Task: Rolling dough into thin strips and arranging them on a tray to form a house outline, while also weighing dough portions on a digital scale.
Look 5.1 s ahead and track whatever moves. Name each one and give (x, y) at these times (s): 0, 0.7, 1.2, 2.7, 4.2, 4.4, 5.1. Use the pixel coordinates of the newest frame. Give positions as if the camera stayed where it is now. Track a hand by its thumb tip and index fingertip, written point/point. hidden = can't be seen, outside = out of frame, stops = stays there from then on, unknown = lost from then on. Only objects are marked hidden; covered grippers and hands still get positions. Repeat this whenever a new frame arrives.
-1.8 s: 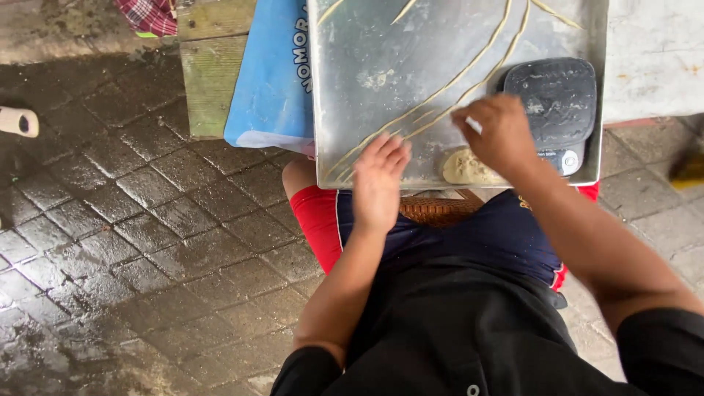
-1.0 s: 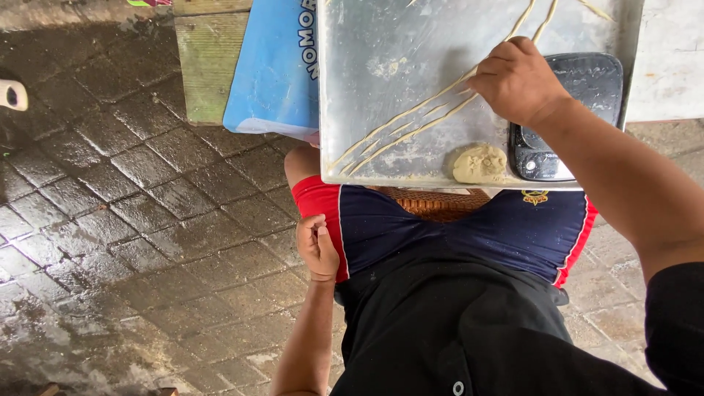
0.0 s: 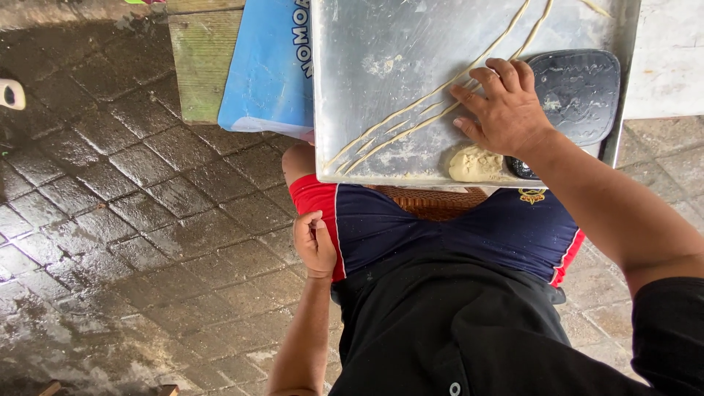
short thin dough strip: hidden hidden hidden (578, 103) (569, 109) (571, 120) (469, 200)
left hand: (316, 221)/(321, 213) (316, 221)/(321, 212) (317, 221)/(320, 212) (378, 216)/(381, 210) (410, 210)/(414, 204) (412, 210)/(417, 204) (425, 149)/(506, 109)
right hand: (458, 124)/(455, 88) (463, 112)/(468, 91) (462, 112)/(468, 89) (595, 102)/(578, 105) (576, 115)/(567, 110) (576, 116)/(578, 114) (504, 192)/(505, 166)

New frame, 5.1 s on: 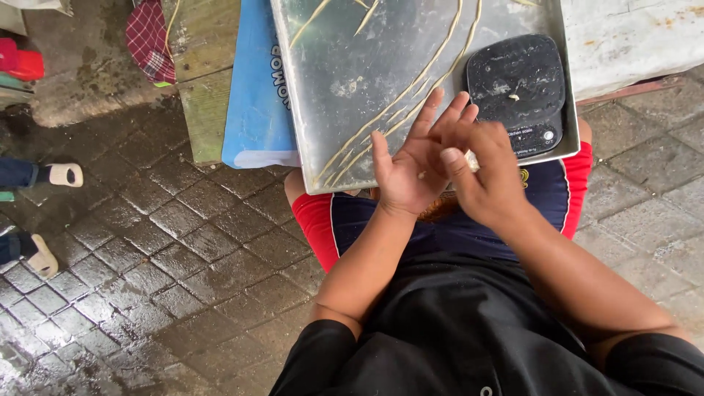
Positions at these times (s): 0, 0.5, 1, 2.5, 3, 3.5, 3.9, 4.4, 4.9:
short thin dough strip: (421, 174) hidden hidden (437, 56) (441, 55) (436, 59) (439, 56) stops
left hand: (370, 134)/(435, 89) (330, 188)/(341, 131) (372, 150)/(413, 78) (345, 192)/(381, 174) (352, 189)/(383, 175) (354, 189)/(382, 175) (354, 189)/(382, 176) (355, 190)/(382, 178) (366, 151)/(394, 128)
right hand: (441, 155)/(438, 133) (379, 130)/(397, 74) (382, 126)/(434, 58) (461, 39)/(454, 57) (460, 34)/(457, 46) (442, 46)/(444, 53) (451, 38)/(442, 50) (499, 53)/(499, 59) (422, 168)/(417, 161)

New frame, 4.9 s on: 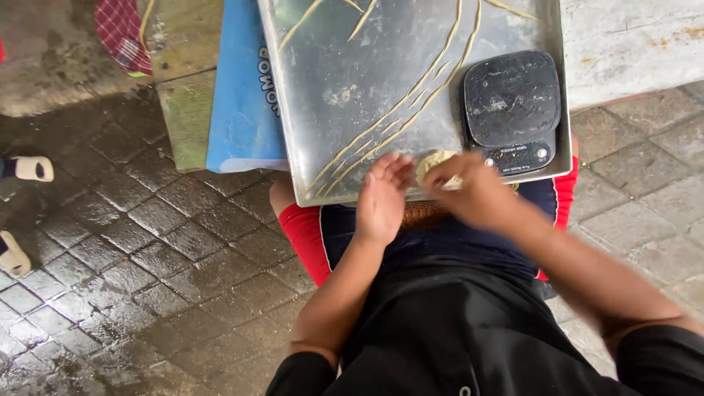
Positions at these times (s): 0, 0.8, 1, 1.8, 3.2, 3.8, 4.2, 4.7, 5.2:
short thin dough strip: hidden hidden hidden (417, 172) (457, 44) (457, 46) (457, 44) (459, 37) (459, 37)
left hand: (366, 175)/(395, 152) (432, 153)/(462, 124) (441, 178)/(454, 134) (340, 154)/(408, 109) (317, 221)/(350, 200) stops
right hand: (422, 192)/(418, 186) (542, 144)/(553, 109) (461, 164)/(523, 113) (470, 141)/(455, 107) (462, 27)/(462, 35) (463, 35)/(472, 43) (464, 32)/(464, 37) (478, 29)/(472, 24) (478, 29)/(469, 24)

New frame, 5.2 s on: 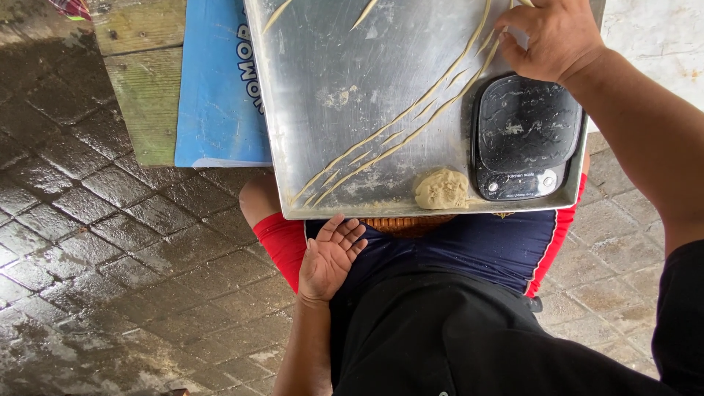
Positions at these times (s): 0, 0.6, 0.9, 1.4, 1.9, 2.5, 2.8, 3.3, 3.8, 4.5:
short thin dough strip: hidden hidden hidden hidden hidden (462, 187) (472, 180) (465, 208) (456, 228) (515, 138)
left hand: (310, 240)/(341, 215) (309, 240)/(342, 215) (309, 239)/(342, 215) (311, 238)/(342, 215) (310, 231)/(340, 212) (320, 231)/(343, 211) (318, 229)/(343, 212) (425, 252)/(421, 229) (454, 230)/(454, 227) (428, 193)/(430, 189)
right hand: (507, 30)/(498, 22) (507, 31)/(498, 25) (509, 31)/(499, 25) (520, 29)/(509, 24) (449, 201)/(451, 189) (459, 190)/(457, 184) (473, 187)/(472, 176) (470, 208)/(472, 205) (455, 223)/(456, 221) (519, 136)/(517, 132)

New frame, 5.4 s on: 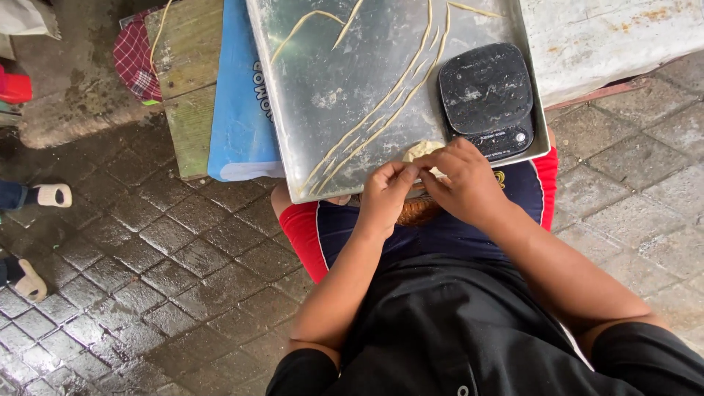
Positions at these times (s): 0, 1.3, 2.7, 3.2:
short thin dough strip: (415, 165) hidden (366, 158) (420, 67)
left hand: (419, 164)/(424, 170) (337, 156)/(389, 115) (304, 153)/(358, 97) (328, 144)/(368, 118)
right hand: (426, 169)/(417, 165) (373, 208)/(382, 191) (389, 158)/(385, 137) (426, 71)/(421, 68)

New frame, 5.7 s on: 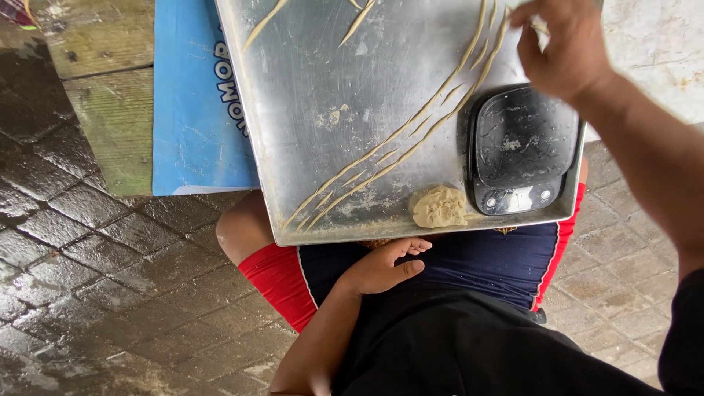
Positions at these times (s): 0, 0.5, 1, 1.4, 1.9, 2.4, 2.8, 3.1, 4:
small pinch of dough: hidden hidden hidden (513, 154) (539, 144) (441, 274) (430, 276) (524, 152) hidden
left hand: (422, 263)/(430, 245) (405, 230)/(420, 239) (402, 220)/(414, 229) (403, 226)/(413, 233) (423, 255)/(420, 247) (437, 269)/(436, 258) (425, 263)/(424, 262) (449, 248)/(445, 240) (414, 288)/(460, 223)
right hand: (537, 22)/(516, 25) (447, 200)/(448, 189) (449, 184)/(443, 177) (518, 160)/(509, 153) (538, 150)/(548, 137) (445, 284)/(454, 285) (443, 297)/(448, 298) (531, 148)/(531, 149) (464, 369)/(468, 301)

